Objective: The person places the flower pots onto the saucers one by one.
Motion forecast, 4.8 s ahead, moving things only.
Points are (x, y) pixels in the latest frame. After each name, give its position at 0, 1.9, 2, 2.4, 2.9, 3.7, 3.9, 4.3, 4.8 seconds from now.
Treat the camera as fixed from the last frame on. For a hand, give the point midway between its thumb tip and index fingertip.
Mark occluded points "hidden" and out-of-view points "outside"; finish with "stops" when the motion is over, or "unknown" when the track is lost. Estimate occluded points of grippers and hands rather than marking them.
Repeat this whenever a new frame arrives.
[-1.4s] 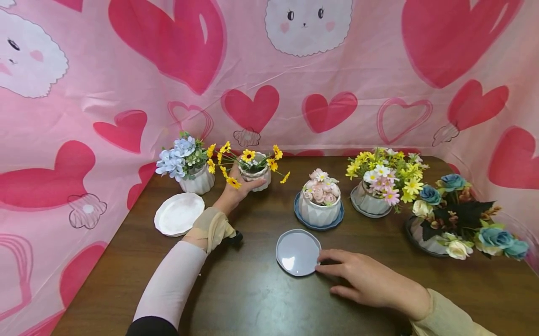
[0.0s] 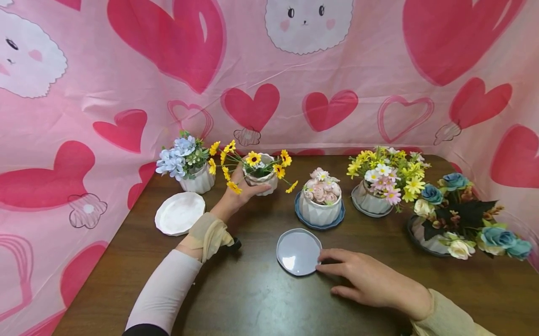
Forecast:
white pot with yellow sunflowers: (260, 174) (263, 183) (264, 182) (265, 184) (267, 189) (270, 195) (272, 197) (275, 199) (278, 203)
left hand: (261, 170) (266, 182) (266, 182) (267, 184) (269, 188) (273, 194) (275, 197) (277, 199) (281, 203)

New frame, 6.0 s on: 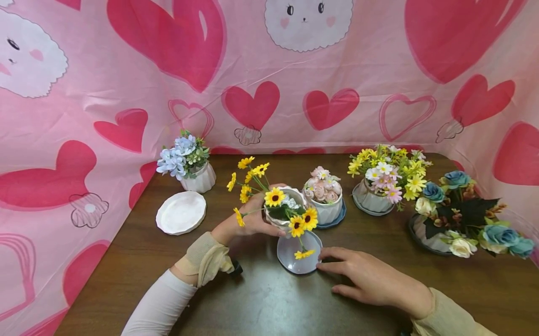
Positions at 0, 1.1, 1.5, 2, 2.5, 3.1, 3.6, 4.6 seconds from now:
white pot with yellow sunflowers: (285, 211) (291, 221) (293, 224) (296, 228) (298, 232) (299, 235) stops
left hand: (288, 211) (294, 221) (296, 225) (299, 230) (301, 233) (302, 236) stops

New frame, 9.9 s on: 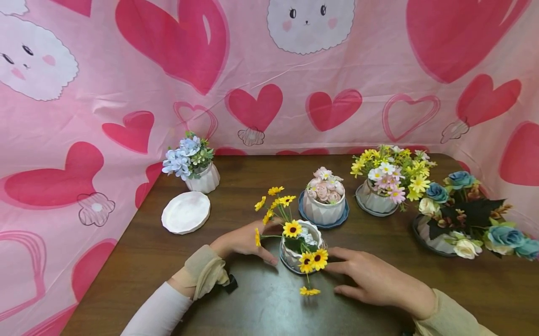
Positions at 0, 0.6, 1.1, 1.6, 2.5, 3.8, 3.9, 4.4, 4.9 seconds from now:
white pot with yellow sunflowers: (302, 245) (302, 245) (302, 245) (300, 243) (269, 208) (267, 188) stops
small blue-gray saucer: (297, 268) (297, 268) (297, 268) (296, 265) (272, 225) (270, 203) stops
left hand: (283, 244) (270, 260) (274, 271) (276, 275) (246, 236) (241, 210) (235, 208) (183, 196) (181, 182)
right hand: (327, 283) (330, 283) (332, 280) (327, 282) (288, 244) (279, 224) (276, 230) (238, 255) (198, 252)

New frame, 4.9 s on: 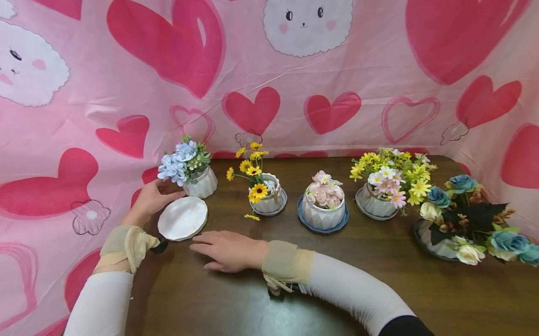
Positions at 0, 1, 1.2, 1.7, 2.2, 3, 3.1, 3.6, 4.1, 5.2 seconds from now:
white scalloped saucer: (183, 218) (187, 224) (193, 229) (225, 250) (271, 260) (302, 269) stops
white pot with light blue flowers: (195, 176) (195, 176) (195, 176) (195, 178) (195, 178) (195, 177) (195, 177) (195, 178) (192, 180) (188, 189)
left hand: (178, 187) (185, 182) (185, 181) (186, 175) (192, 169) (193, 169) (193, 169) (193, 169) (191, 172) (187, 182)
right hand: (195, 260) (196, 260) (206, 264) (247, 282) (300, 293) (334, 304) stops

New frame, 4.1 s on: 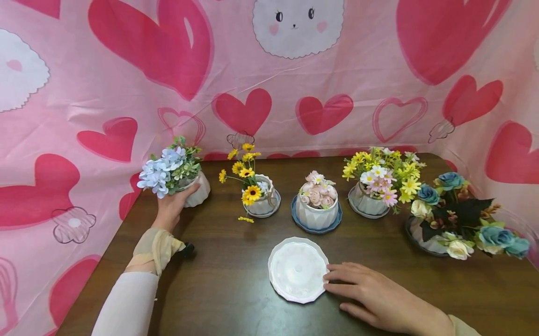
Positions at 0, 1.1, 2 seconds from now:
white pot with light blue flowers: (184, 183) (180, 193) (181, 204)
left hand: (182, 175) (178, 186) (182, 204)

